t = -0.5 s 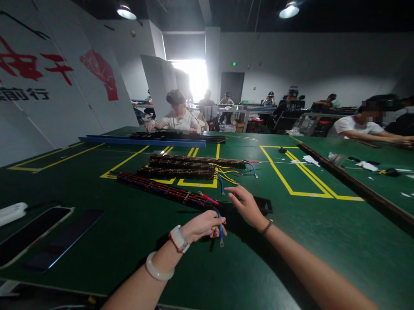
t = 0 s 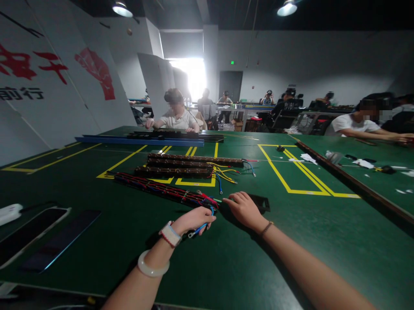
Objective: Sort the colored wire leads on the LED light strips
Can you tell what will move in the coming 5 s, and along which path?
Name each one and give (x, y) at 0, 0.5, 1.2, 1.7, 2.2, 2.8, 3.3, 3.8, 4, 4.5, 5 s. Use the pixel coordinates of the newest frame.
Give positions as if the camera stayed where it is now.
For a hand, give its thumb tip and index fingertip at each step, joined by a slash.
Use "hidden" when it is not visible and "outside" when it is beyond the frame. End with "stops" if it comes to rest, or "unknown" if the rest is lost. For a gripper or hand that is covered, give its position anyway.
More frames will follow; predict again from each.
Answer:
black rectangular end cover with green wire: (259, 203) (256, 203) (257, 211) (258, 217) hidden hidden (257, 200) stops
left hand: (221, 218)/(211, 227) (223, 214)/(218, 225) (224, 217)/(219, 226) (224, 217)/(227, 222) (226, 222)/(228, 219) (223, 220)/(224, 225) stops
right hand: (231, 206)/(223, 200) (218, 201)/(212, 190) (235, 201)/(230, 193) (236, 215)/(231, 207) (228, 220)/(230, 218) (236, 207)/(233, 208) (231, 196)/(230, 198) (228, 222)/(221, 213) (225, 229)/(220, 224) (207, 197)/(213, 205) (195, 203)/(196, 206)

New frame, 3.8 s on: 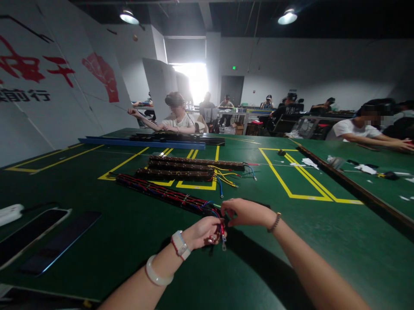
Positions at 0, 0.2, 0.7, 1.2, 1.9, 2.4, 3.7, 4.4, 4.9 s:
left hand: (223, 221)/(227, 227) (223, 221)/(227, 228) (223, 219)/(224, 227) (225, 221)/(224, 227) (226, 221)/(227, 227) (222, 221)/(217, 239) (204, 200)/(206, 195) (203, 201)/(209, 197) (205, 199)/(210, 197)
right hand: (229, 227)/(222, 217) (226, 233)/(220, 228) (209, 201)/(214, 208) (196, 207)/(197, 209) (231, 210)/(225, 205) (234, 209)/(226, 204) (238, 215)/(238, 217) (225, 232)/(222, 229) (235, 213)/(227, 209)

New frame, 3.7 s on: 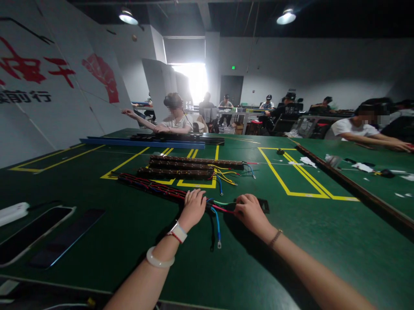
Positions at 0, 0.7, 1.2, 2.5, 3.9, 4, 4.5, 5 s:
black LED strip assembly with red wiring and colored leads: (168, 191) (168, 192) (169, 191) (166, 182) (209, 196) (215, 198) (262, 219) (269, 217)
bundle of copper-dotted LED strips with yellow leads: (187, 168) (187, 168) (187, 168) (187, 166) (229, 183) (237, 185) (290, 208) (301, 208)
left hand: (204, 198)/(206, 193) (204, 199)/(209, 195) (205, 196)/(211, 195) (192, 186)/(192, 171) (228, 210)/(230, 188) (237, 215)/(241, 191) (285, 245)/(294, 217) (284, 234)/(288, 214)
right hand: (237, 212)/(237, 214) (225, 227)/(222, 224) (234, 210)/(227, 206) (203, 170)/(206, 165) (238, 188)/(240, 181) (248, 192)/(250, 185) (301, 221)/(305, 212) (294, 216)/(290, 201)

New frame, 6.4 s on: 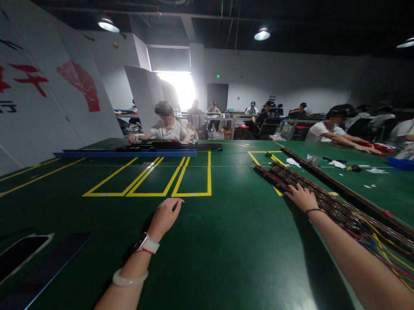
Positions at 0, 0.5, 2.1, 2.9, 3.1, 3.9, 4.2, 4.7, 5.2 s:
black LED strip assembly with red wiring and colored leads: (298, 193) (301, 196) hidden (184, 196) (180, 197) (181, 196) (182, 196) (182, 197) (187, 198)
bundle of copper-dotted LED strips with yellow leads: (323, 198) (331, 203) (294, 185) stops
left hand: (181, 202)/(184, 202) (183, 203)/(187, 204) (187, 207)/(191, 205) (105, 229)/(106, 215) (24, 263)/(7, 251) unknown
right hand: (286, 192)/(289, 187) (294, 198)/(301, 197) unknown

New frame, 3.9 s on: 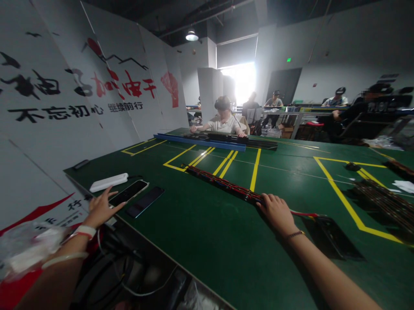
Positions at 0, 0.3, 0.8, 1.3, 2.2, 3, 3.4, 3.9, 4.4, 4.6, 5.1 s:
black rectangular end cover with green wire: (335, 238) (335, 238) (335, 238) (335, 238) hidden hidden hidden hidden (300, 195) (298, 196) (312, 218)
right hand: (258, 203)/(262, 197) (258, 203)/(262, 197) (259, 203)/(262, 197) (281, 212)/(283, 205) (273, 216)/(271, 213) (277, 218)/(276, 223) (277, 220)/(275, 222) (271, 222)/(271, 217) (272, 204)/(272, 206) (270, 205)/(270, 207) (279, 229)/(269, 222)

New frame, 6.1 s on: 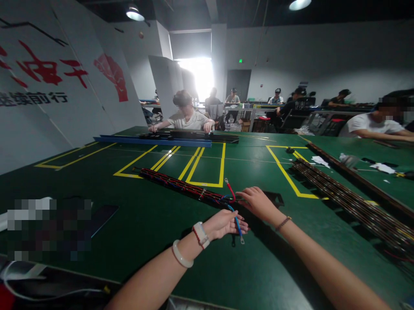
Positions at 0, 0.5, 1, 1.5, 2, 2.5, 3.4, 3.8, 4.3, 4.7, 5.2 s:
black rectangular end cover with green wire: (272, 199) (273, 199) (271, 198) (271, 198) (266, 203) (271, 211) hidden hidden hidden hidden (260, 189)
left hand: (239, 211)/(243, 220) (235, 211)/(229, 221) (231, 204)/(229, 213) (232, 207)/(231, 215) (238, 209)/(235, 212) (240, 213)/(243, 214) (240, 216)/(237, 217) (240, 219)/(238, 217) (240, 214)/(237, 217) (239, 216)/(242, 218) (240, 216)/(238, 221)
right hand: (240, 201)/(236, 195) (248, 202)/(239, 197) (240, 202)/(231, 196) (240, 202)/(238, 205) (244, 205)/(237, 194) (243, 210)/(245, 206) (239, 221)/(241, 216) (240, 219)/(241, 218) (237, 217)/(241, 217) (245, 204)/(242, 202) (240, 195)/(238, 196)

